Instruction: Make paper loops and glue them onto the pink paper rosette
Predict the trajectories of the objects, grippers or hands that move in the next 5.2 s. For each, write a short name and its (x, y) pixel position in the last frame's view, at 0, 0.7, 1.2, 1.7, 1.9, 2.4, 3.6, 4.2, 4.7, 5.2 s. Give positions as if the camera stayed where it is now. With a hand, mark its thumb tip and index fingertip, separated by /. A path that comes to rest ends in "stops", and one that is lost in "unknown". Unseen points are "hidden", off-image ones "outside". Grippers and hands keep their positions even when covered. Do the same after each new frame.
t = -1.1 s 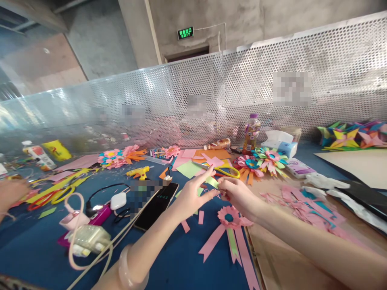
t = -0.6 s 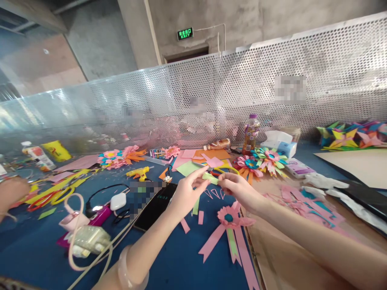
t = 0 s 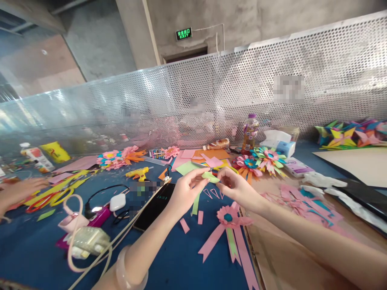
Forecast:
left hand: (209, 181)/(210, 170) (210, 181)/(212, 170) (207, 176)/(207, 172) (208, 175)/(209, 180) (208, 176)/(210, 182) (215, 185)/(210, 164) (210, 178)/(209, 167) (204, 175)/(207, 176) (203, 173)/(205, 178) (210, 178)/(210, 176)
right hand: (217, 184)/(219, 183) (218, 185)/(221, 185) (220, 185)/(218, 175) (221, 185)/(219, 182) (221, 185)/(220, 184) (222, 182)/(221, 182) (223, 184)/(222, 184) (220, 185)/(220, 180) (218, 182)/(218, 184) (217, 184)/(216, 176)

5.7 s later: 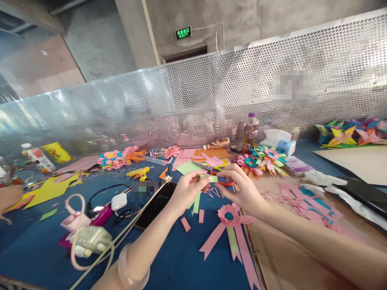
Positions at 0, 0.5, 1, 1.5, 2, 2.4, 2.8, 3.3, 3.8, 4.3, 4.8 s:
small green paper loop: (210, 178) (211, 179) (211, 179) (210, 177) (211, 178) (211, 179) (210, 179) (210, 180) (211, 181) (209, 179) (202, 178)
right hand: (218, 184)/(217, 176) (218, 184)/(216, 177) (218, 185)/(214, 178) (216, 187)/(214, 173) (217, 186)/(215, 173) (225, 183)/(216, 176) (224, 183)/(215, 175) (216, 187)/(214, 176) (217, 186)/(215, 182) (216, 184)/(217, 175) (221, 173)/(222, 177)

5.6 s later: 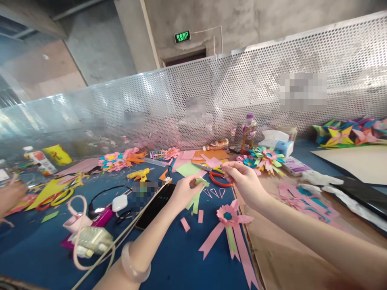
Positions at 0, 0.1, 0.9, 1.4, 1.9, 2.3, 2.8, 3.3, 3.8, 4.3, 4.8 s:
left hand: (204, 184)/(205, 181) (204, 184)/(205, 182) (204, 183)/(204, 182) (200, 181)/(200, 180) (205, 182)/(206, 181) (180, 169)/(181, 166) (190, 191)/(186, 190) (187, 191)/(183, 190) (188, 188)/(183, 190) (191, 182)/(188, 184) (193, 189)/(195, 187)
right hand: (225, 167)/(222, 170) (225, 167)/(222, 171) (223, 170)/(221, 173) (221, 169)/(220, 176) (212, 185)/(212, 185) (207, 173)/(210, 176) (204, 175)/(205, 170) (204, 179)/(204, 174) (199, 178)/(199, 174) (199, 179)/(192, 175) (199, 181)/(198, 183)

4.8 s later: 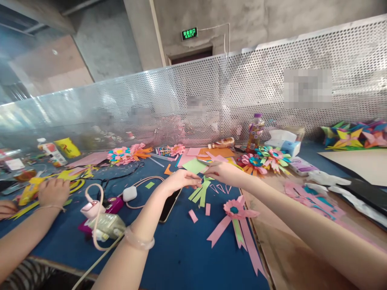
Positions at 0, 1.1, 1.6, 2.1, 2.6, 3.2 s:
light green paper strip: (200, 180) (202, 173) (198, 170) (197, 170) (196, 169) (192, 168)
left hand: (201, 182)/(202, 181) (204, 177)/(207, 174) (200, 172)/(198, 160) (199, 172)/(198, 161) (198, 170)/(197, 164) (194, 168)/(194, 164)
right hand: (207, 175)/(205, 178) (204, 172)/(199, 170) (213, 169)/(211, 170) (210, 180)/(208, 175) (209, 179)/(207, 177) (210, 182)/(208, 180)

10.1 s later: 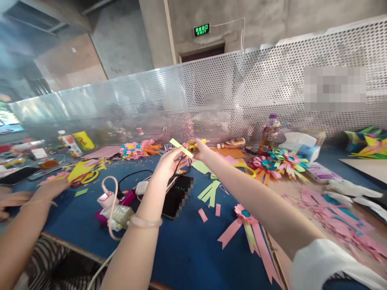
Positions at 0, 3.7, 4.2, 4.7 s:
light green paper strip: (181, 147) (157, 156) (158, 155) (162, 156)
yellow hot glue gun: (195, 146) (117, 164) (115, 167) (159, 127)
left hand: (183, 147)/(184, 148) (163, 162)/(159, 160) (164, 162)/(160, 160) (166, 160)/(162, 159)
right hand: (187, 137)/(184, 138) (109, 178)/(113, 176) (106, 182)/(110, 179) (153, 138)/(152, 141)

